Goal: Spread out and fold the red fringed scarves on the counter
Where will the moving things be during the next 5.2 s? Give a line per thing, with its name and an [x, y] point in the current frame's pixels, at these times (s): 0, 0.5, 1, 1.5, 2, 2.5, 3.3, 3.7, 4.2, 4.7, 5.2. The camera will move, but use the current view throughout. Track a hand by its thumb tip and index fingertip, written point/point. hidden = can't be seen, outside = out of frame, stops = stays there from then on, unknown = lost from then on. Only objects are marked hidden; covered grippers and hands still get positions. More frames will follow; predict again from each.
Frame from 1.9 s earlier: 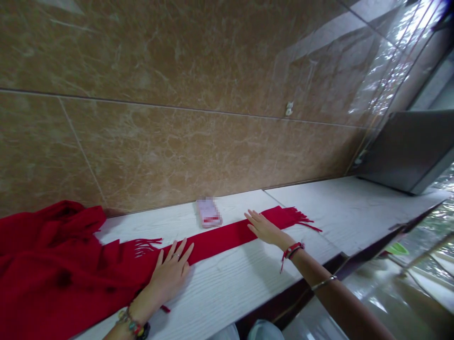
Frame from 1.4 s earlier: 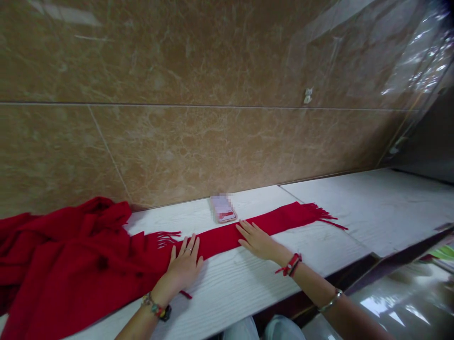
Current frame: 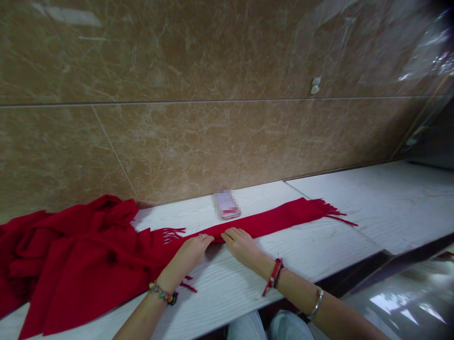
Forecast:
red fringed scarf: [219, 233] [219, 233] [222, 235] [222, 235] [215, 238] [213, 240] [221, 238] [227, 235] [230, 233] [221, 233] [218, 237]
left hand: [202, 244]/[214, 241] [207, 243]/[211, 246] [219, 262]/[220, 247] [217, 254]/[218, 240] [214, 270]/[217, 249] [208, 253]/[208, 236] [202, 254]/[200, 236] [201, 253]/[200, 235] [218, 249]/[225, 244] [215, 239]/[221, 239] [220, 228]/[219, 230]
right hand: [227, 241]/[224, 240] [228, 241]/[227, 243] [231, 247]/[225, 246] [232, 247]/[224, 245] [225, 255]/[219, 239] [223, 255]/[217, 237] [249, 238]/[246, 223] [257, 237]/[253, 221] [242, 247]/[236, 244] [227, 242]/[227, 243] [230, 246]/[228, 246]

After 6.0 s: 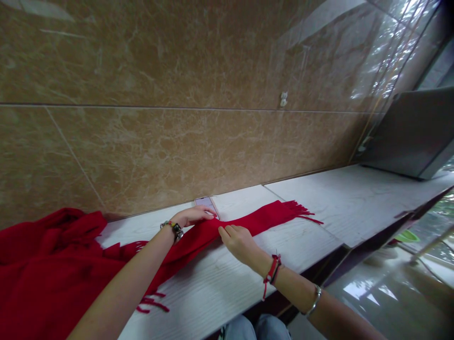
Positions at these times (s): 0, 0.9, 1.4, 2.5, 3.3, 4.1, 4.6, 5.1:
red fringed scarf: [206, 233] [249, 224] [247, 229] [224, 230] [224, 232] [218, 236] [221, 236] [202, 247]
left hand: [215, 219]/[218, 216] [279, 189]/[281, 190] [282, 193]/[280, 192] [248, 229]/[252, 227] [253, 226]/[253, 223] [243, 234]/[249, 227] [224, 254]/[221, 238] [177, 253]/[188, 245]
right hand: [224, 235]/[222, 235] [296, 200]/[293, 201] [295, 204]/[293, 206] [295, 209]/[293, 211] [280, 216]/[273, 216] [277, 217]/[271, 215] [256, 233]/[252, 220] [222, 247]/[216, 241]

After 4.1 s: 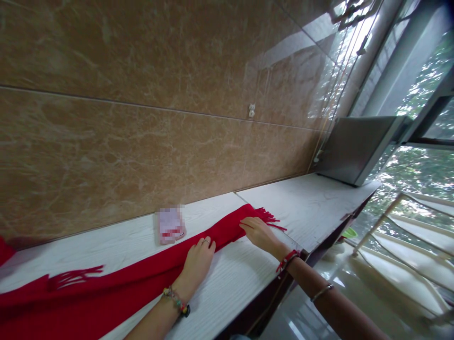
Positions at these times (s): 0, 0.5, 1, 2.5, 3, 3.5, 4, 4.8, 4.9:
red fringed scarf: [177, 257] [182, 257] [154, 275] [143, 290] [147, 286] [168, 271] [165, 271] [159, 274] [161, 275]
left hand: [207, 252]/[215, 242] [182, 280]/[181, 260] [115, 290]/[135, 275] outside outside/[101, 324] [150, 293]/[164, 281] [161, 298]/[167, 274] [147, 282]/[150, 273] [146, 283]/[147, 273]
right hand: [243, 230]/[238, 227] [222, 249]/[218, 235] [181, 272]/[173, 264] [192, 270]/[183, 273] [192, 269]/[185, 272] [189, 273]/[180, 268] [184, 286]/[177, 263] [170, 279]/[167, 261] [171, 278]/[169, 258]

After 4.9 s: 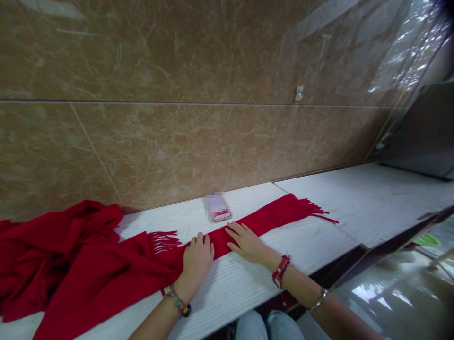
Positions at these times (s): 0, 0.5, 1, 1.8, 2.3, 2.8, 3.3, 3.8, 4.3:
red fringed scarf: [220, 241] [216, 244] [211, 240] [219, 240] [220, 241] [222, 237] [221, 239] [220, 240] [227, 236]
left hand: [211, 244]/[209, 238] [201, 237]/[203, 241] [196, 229]/[199, 225] [193, 257]/[203, 259] [196, 264]/[205, 266] [221, 263]/[224, 248] [217, 262]/[215, 247] [209, 251]/[209, 237] [222, 259]/[221, 240]
right hand: [228, 245]/[224, 230] [231, 241]/[224, 234] [229, 221]/[222, 216] [240, 243]/[232, 242] [241, 246]/[233, 244] [242, 249]/[233, 240] [235, 244]/[230, 229] [230, 239]/[227, 225] [250, 237]/[245, 224]

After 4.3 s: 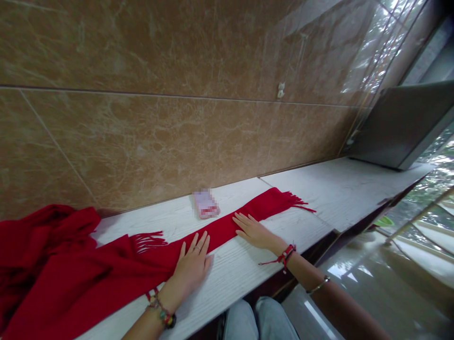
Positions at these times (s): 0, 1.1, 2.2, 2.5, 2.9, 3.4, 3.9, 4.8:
red fringed scarf: [215, 232] [201, 242] [206, 237] [208, 237] [209, 237] [212, 234] [214, 232] [217, 231]
left hand: [210, 256]/[209, 237] [189, 235]/[190, 235] [200, 254]/[200, 236] [195, 254]/[201, 245] [189, 259]/[196, 257] [213, 257]/[213, 240] [214, 258]/[215, 242] [211, 250]/[213, 239]
right hand: [237, 232]/[232, 219] [214, 240]/[210, 227] [214, 243]/[208, 229] [223, 236]/[218, 226] [244, 233]/[232, 228] [234, 245]/[223, 236] [244, 238]/[241, 222] [239, 241]/[231, 231]

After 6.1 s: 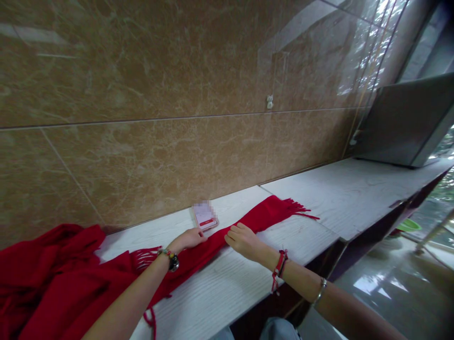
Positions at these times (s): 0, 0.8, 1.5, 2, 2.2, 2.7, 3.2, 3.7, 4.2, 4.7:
red fringed scarf: [207, 248] [210, 231] [243, 221] [226, 226] [216, 232] [232, 219] [224, 215] [234, 233] [232, 227] [234, 233]
left hand: [207, 240]/[205, 242] [221, 211]/[223, 205] [269, 185]/[269, 183] [263, 211]/[260, 199] [241, 232]/[242, 218] [223, 230]/[236, 224] [218, 213]/[222, 214] [220, 251]/[235, 243] [214, 237]/[228, 232] [216, 247]/[230, 241]
right hand: [228, 240]/[230, 242] [240, 223]/[239, 227] [288, 195]/[283, 194] [284, 199]/[279, 197] [286, 196]/[279, 193] [286, 197]/[278, 197] [283, 199]/[278, 198] [287, 202]/[283, 204] [282, 200]/[279, 202] [283, 205]/[283, 208]

